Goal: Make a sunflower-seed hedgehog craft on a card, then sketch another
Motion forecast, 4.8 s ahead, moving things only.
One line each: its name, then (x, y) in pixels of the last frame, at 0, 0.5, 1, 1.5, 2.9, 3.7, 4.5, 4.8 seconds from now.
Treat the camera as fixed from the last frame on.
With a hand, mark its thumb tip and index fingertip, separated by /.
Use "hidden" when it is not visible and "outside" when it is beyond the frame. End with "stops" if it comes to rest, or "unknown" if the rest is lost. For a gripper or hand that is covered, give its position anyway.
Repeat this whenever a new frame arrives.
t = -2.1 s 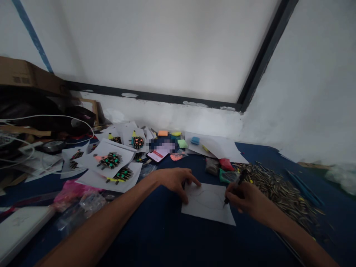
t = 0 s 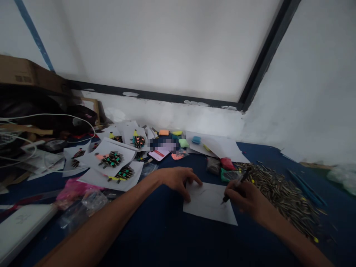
black marker pen: (235, 185) (231, 196) (227, 199) (226, 199) (228, 204) (235, 199) stops
white paper card with sketch: (210, 202) (210, 202) (210, 202) (210, 202) (210, 202) (208, 200) (205, 192) (203, 193)
left hand: (191, 204)/(203, 186) (189, 204)/(203, 186) (189, 204)/(202, 187) (189, 204)/(202, 187) (188, 204)/(202, 187) (192, 187)/(195, 181) (192, 173)/(194, 175) (201, 195)/(204, 180)
right hand: (223, 189)/(227, 200) (211, 193)/(211, 196) (209, 194)/(208, 197) (209, 195)/(207, 197) (208, 202)/(208, 204) (214, 196)/(216, 202) (213, 199)/(214, 206) (214, 198)/(213, 200)

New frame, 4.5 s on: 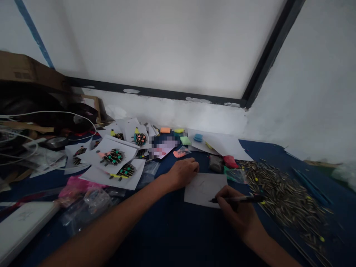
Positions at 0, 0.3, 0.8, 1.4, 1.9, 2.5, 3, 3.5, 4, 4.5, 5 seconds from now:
black marker pen: (238, 200) (238, 199) (236, 196) (233, 195) (231, 195) (231, 196) (231, 196) (231, 194) (232, 193) (231, 192) (238, 193)
left hand: (195, 171)/(196, 173) (203, 193)/(207, 178) (201, 205)/(209, 184) (200, 205)/(209, 187) (199, 201)/(208, 187) stops
right hand: (216, 197)/(217, 204) (217, 197)/(216, 199) (215, 191)/(215, 200) (212, 191)/(213, 199) (211, 191)/(211, 198) (211, 192)/(212, 201) (211, 193)/(212, 202) (211, 192)/(213, 201) (211, 192)/(213, 200) (212, 190)/(213, 198) (219, 190)/(223, 201)

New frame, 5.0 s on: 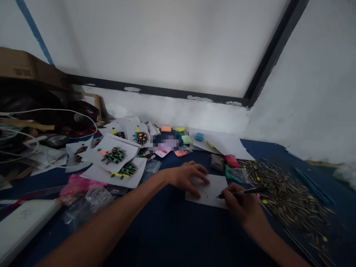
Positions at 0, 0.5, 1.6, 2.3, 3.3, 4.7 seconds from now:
black marker pen: (241, 193) (242, 193) (241, 192) (241, 191) (242, 190) (254, 187)
left hand: (200, 200)/(210, 186) (199, 199)/(210, 187) (200, 200)/(209, 186) (200, 200)/(210, 186) (200, 199)/(210, 186) (195, 179)/(195, 178)
right hand: (222, 189)/(225, 201) (222, 189)/(224, 199) (222, 190)/(225, 202) (223, 190)/(227, 202) (222, 188)/(227, 201) (235, 178)/(229, 179)

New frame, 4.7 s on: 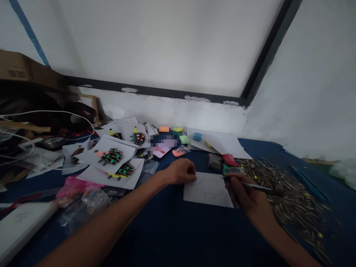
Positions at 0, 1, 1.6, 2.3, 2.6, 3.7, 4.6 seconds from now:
black marker pen: (250, 185) (248, 188) (233, 188) (227, 174) (230, 175) (221, 177) (219, 177)
left hand: (193, 179)/(193, 177) (192, 179)/(194, 177) (192, 179)/(197, 175) (193, 177)/(198, 171) (195, 175)/(198, 173) (196, 184)/(200, 175) (195, 183)/(201, 175)
right hand: (231, 177)/(226, 178) (226, 180)/(221, 182) (211, 186)/(211, 190) (209, 174)/(214, 191) (210, 175)/(215, 188) (205, 177)/(207, 188) (204, 178)/(205, 187)

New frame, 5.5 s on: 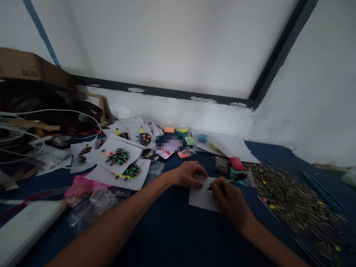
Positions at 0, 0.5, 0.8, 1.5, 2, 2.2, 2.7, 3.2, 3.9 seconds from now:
black marker pen: (228, 182) (227, 182) (228, 182) (228, 182) (238, 177) (237, 178) (237, 181) (249, 180) (251, 180)
left hand: (202, 187)/(207, 179) (202, 187)/(207, 179) (201, 187)/(206, 179) (201, 187)/(206, 178) (201, 187)/(206, 178) (201, 185)/(207, 177) (201, 180)/(203, 178) (203, 178)/(203, 177) (206, 177)/(206, 176)
right hand: (212, 183)/(212, 192) (212, 183)/(212, 190) (211, 183)/(211, 191) (212, 183)/(212, 191) (217, 177)/(220, 191) (216, 178)/(217, 187) (217, 179)/(219, 190) (226, 176)/(224, 184) (227, 175)/(228, 189)

